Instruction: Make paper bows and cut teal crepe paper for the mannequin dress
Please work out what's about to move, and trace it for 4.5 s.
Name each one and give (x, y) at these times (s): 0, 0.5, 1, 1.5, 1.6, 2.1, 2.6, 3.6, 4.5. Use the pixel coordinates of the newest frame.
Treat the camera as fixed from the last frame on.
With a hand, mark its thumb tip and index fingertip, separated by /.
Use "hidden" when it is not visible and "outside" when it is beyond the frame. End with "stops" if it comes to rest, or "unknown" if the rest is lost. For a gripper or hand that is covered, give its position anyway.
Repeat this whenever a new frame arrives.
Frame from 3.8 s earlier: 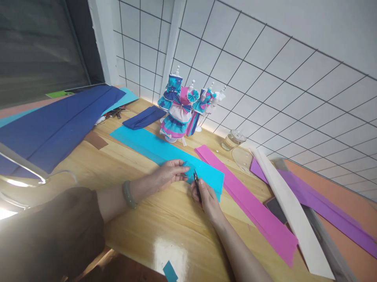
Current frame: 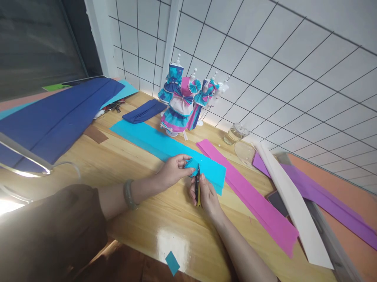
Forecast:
left hand: (197, 170)/(194, 159) (197, 169)/(192, 167) (196, 170)/(193, 168) (196, 169)/(193, 164) (196, 169)/(192, 164) (196, 170)/(193, 164) (196, 170)/(194, 164) stops
right hand: (203, 175)/(191, 183) (203, 175)/(192, 184) (203, 175)/(192, 186) (203, 176)/(192, 186) (203, 176)/(193, 186) (204, 175)/(194, 187) (204, 174)/(197, 190) (203, 176)/(193, 187) (203, 175)/(196, 192)

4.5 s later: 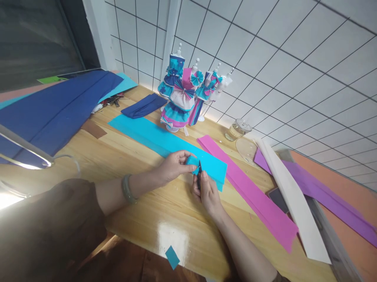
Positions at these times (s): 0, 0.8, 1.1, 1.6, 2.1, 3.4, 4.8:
left hand: (198, 168)/(197, 159) (198, 170)/(198, 159) (199, 170)/(197, 159) (198, 170)/(197, 158) (197, 165)/(196, 156) (194, 168)/(197, 155) (193, 165)/(196, 150)

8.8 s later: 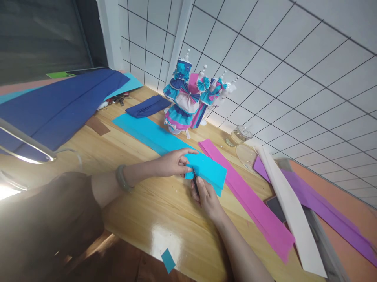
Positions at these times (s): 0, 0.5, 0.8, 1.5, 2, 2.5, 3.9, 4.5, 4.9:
black and yellow thread snips: (196, 185) (196, 184) (196, 185) (197, 184) (199, 182) (199, 182) (201, 183) (201, 178) (201, 178)
small teal crepe paper piece: (190, 172) (191, 173) (190, 174) (191, 174) (194, 176) (194, 177) (195, 174) (197, 174) (198, 175)
right hand: (198, 178)/(192, 188) (200, 177)/(193, 189) (198, 178)/(192, 189) (199, 177)/(193, 188) (202, 176)/(198, 196) (202, 175)/(200, 199) (203, 176)/(191, 185) (203, 177)/(199, 189) (203, 178)/(200, 189)

